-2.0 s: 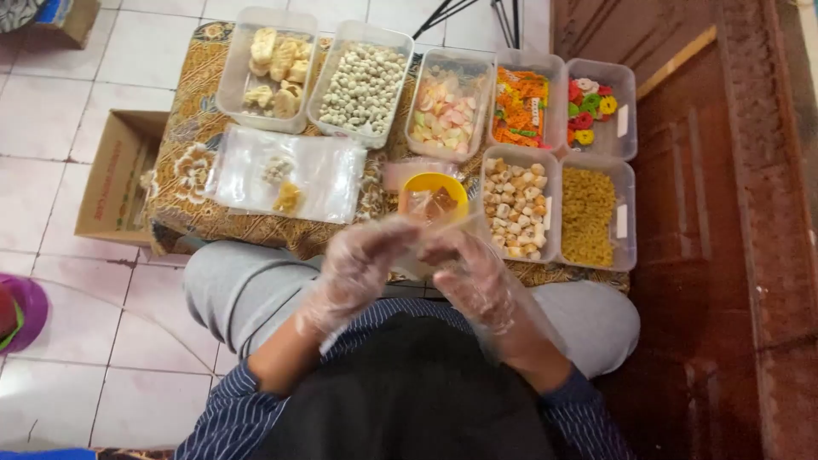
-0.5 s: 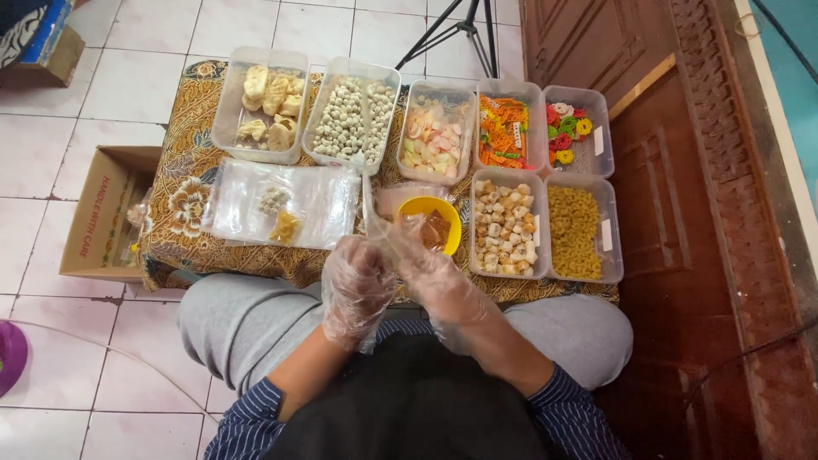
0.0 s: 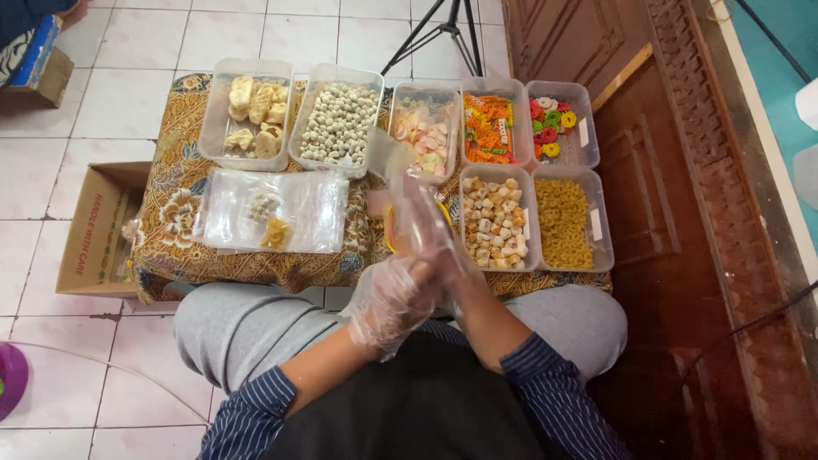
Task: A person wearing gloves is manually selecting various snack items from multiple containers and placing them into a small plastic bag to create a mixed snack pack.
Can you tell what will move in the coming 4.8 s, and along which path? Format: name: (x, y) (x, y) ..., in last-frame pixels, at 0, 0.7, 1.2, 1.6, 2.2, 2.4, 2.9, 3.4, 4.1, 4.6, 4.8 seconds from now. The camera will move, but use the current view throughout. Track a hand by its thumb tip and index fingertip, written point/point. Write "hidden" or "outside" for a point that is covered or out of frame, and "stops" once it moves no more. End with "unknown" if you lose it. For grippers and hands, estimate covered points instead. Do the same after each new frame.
clear plastic bag: (406, 198) (391, 237) (356, 268) (414, 307) (404, 293) (353, 275) (346, 287) (353, 274) (366, 282) (373, 266) (379, 254)
left hand: (418, 270)/(431, 271) (404, 224)/(399, 207) (338, 236)/(326, 224) (404, 327)/(410, 218) (461, 283)/(454, 238) (379, 312)/(362, 234) (356, 309)/(324, 229) (385, 307)/(329, 215) (391, 317)/(363, 248) (393, 302)/(369, 229) (403, 289)/(377, 217)
right hand: (399, 224)/(409, 171) (389, 238)/(383, 209) (374, 294)/(349, 255) (406, 321)/(377, 296) (384, 297)/(359, 288) (408, 218)/(393, 213) (448, 100)/(446, 116) (440, 132)/(440, 141) (410, 176)/(414, 173) (447, 151)/(445, 163) (427, 156)/(426, 157)

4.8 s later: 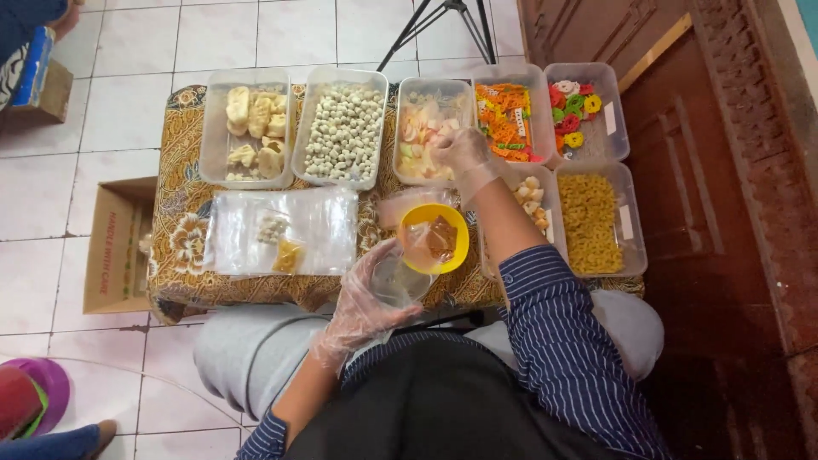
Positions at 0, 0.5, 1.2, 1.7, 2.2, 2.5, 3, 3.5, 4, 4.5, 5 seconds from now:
clear plastic bag: (399, 279) (407, 280) (403, 279) (406, 287) (407, 300) (402, 297) (409, 292) (410, 292) (411, 290) (417, 290) (419, 297)
pale pink cracker: hidden (458, 138) (452, 134) (439, 250) hidden hidden hidden hidden hidden hidden hidden
left hand: (427, 317)/(394, 236) (438, 311)/(407, 237) (437, 311)/(400, 235) (436, 320)/(400, 240) (435, 352)/(401, 246) (419, 344)/(396, 251) (421, 341)/(402, 253) (423, 340)/(403, 253) (424, 341)/(402, 247) (425, 338)/(401, 252) (428, 346)/(410, 262)
right hand: (441, 150)/(440, 151) (459, 140)/(460, 133) (458, 136)/(459, 125) (443, 246)/(448, 243) (486, 193)/(486, 186) (432, 164)/(437, 144) (427, 162)/(430, 152) (426, 171)/(435, 170) (447, 144)/(447, 135) (465, 221)/(469, 223) (428, 169)/(427, 158)

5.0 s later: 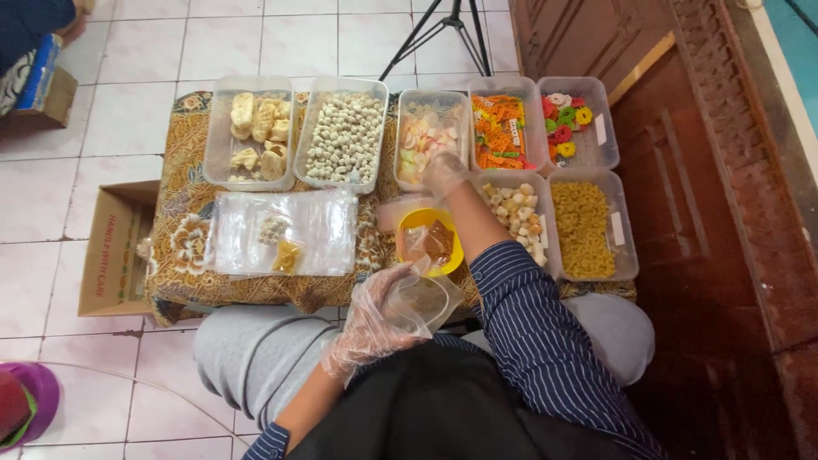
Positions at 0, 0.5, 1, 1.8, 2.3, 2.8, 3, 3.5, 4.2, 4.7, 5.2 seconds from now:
clear plastic bag: (419, 299) (420, 293) (413, 290) (416, 289) (420, 295) (367, 287) (356, 293) (383, 281) (360, 259) (346, 230) (330, 225)
pale pink cracker: hidden hidden hidden (428, 157) (456, 244) hidden hidden hidden hidden hidden hidden
left hand: (428, 346)/(411, 265) (428, 335)/(411, 257) (425, 332)/(403, 258) (426, 335)/(405, 257) (434, 341)/(412, 258) (393, 324)/(362, 258) (383, 322)/(346, 250) (408, 309)/(376, 238) (274, 262)/(360, 174) (251, 222)/(348, 124) (234, 236)/(331, 125)
right hand: (428, 178)/(426, 168) (430, 158)/(438, 164) (438, 167)/(440, 157) (426, 165)/(426, 160) (469, 258)/(462, 250) (443, 174)/(439, 162) (423, 168)/(434, 162) (407, 187)/(424, 191) (475, 158)/(474, 154) (506, 225)/(502, 218) (491, 233)/(489, 224)

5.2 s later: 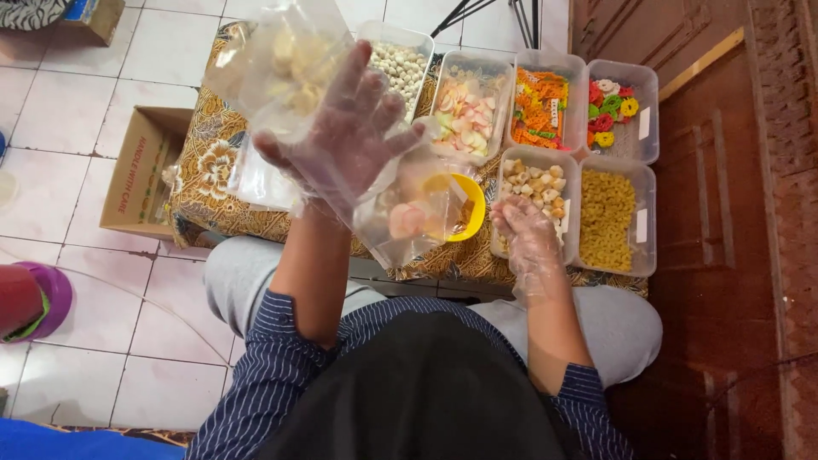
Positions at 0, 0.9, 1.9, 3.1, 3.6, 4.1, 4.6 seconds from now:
clear plastic bag: (351, 153) (373, 179) (429, 234) (373, 233) (386, 230) (399, 224) (389, 223)
left hand: (259, 145)/(369, 50) (388, 103)/(438, 95) (417, 279)/(460, 203) (354, 260)/(390, 193) (369, 262)/(405, 195) (382, 260)/(415, 189) (369, 251)/(406, 183)
right hand: (506, 209)/(505, 200) (496, 217)/(495, 212) (473, 207)/(453, 192) (435, 144)/(434, 134) (444, 133)/(446, 131) (418, 150)/(423, 146) (435, 92)/(435, 82)

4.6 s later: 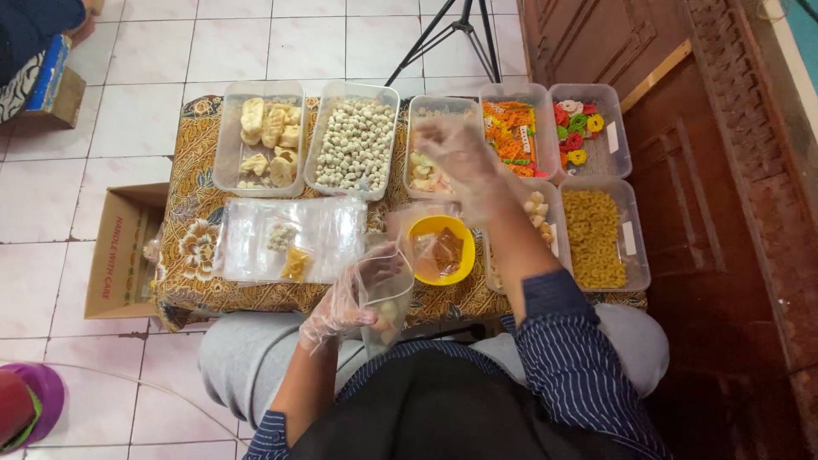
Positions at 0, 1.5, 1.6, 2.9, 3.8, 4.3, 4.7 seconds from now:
clear plastic bag: (386, 294) (407, 308) (406, 308) (395, 299) (398, 305) (358, 294) (371, 280)
left hand: (371, 332)/(397, 246) (411, 353)/(432, 266) (414, 355)/(433, 268) (387, 340)/(405, 253) (405, 353)/(407, 261) (367, 315)/(348, 247) (379, 309)/(366, 241)
right hand: (411, 153)/(410, 142) (413, 271)/(406, 271) (411, 289)/(400, 282) (447, 158)/(449, 134) (449, 186)/(435, 174) (428, 163)/(449, 161) (438, 161)/(439, 152)

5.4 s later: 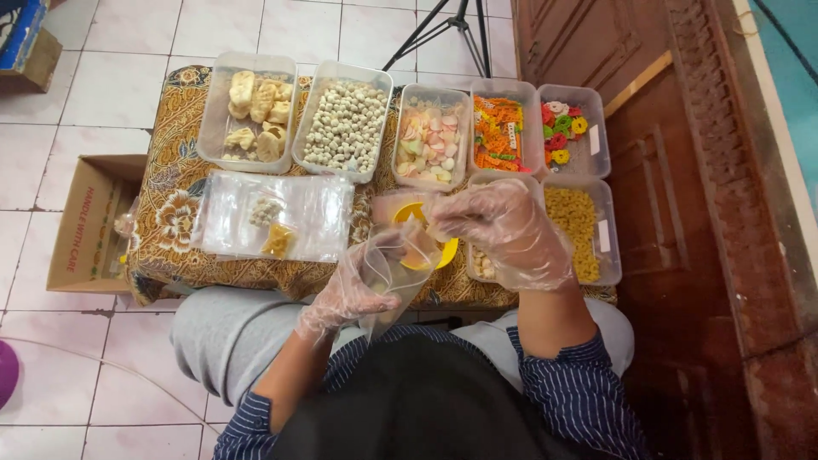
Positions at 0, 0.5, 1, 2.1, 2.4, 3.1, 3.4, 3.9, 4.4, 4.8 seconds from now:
clear plastic bag: (394, 272) (394, 282) (365, 273) (394, 256) (423, 288) (446, 295) (391, 244) (403, 254) (415, 252) (420, 274)
small fried snack cubes: hidden hidden hidden hidden hidden hidden hidden (508, 252) (513, 254) (486, 284)
left hand: (402, 311)/(400, 235) (399, 323)/(398, 239) (381, 303)/(372, 227) (413, 302)/(403, 224) (430, 320)/(426, 253) (391, 269)/(407, 257) (356, 251)/(371, 255) (348, 248)/(364, 258) (352, 260)/(359, 248) (350, 265)/(361, 252)
right hand: (440, 229)/(430, 219) (442, 235)/(426, 225) (425, 144)/(422, 127) (426, 226)/(420, 227) (428, 285)/(417, 279) (485, 322)/(473, 291) (567, 244)/(571, 227) (497, 269)/(504, 255) (515, 245)/(512, 233) (487, 267)/(478, 257)

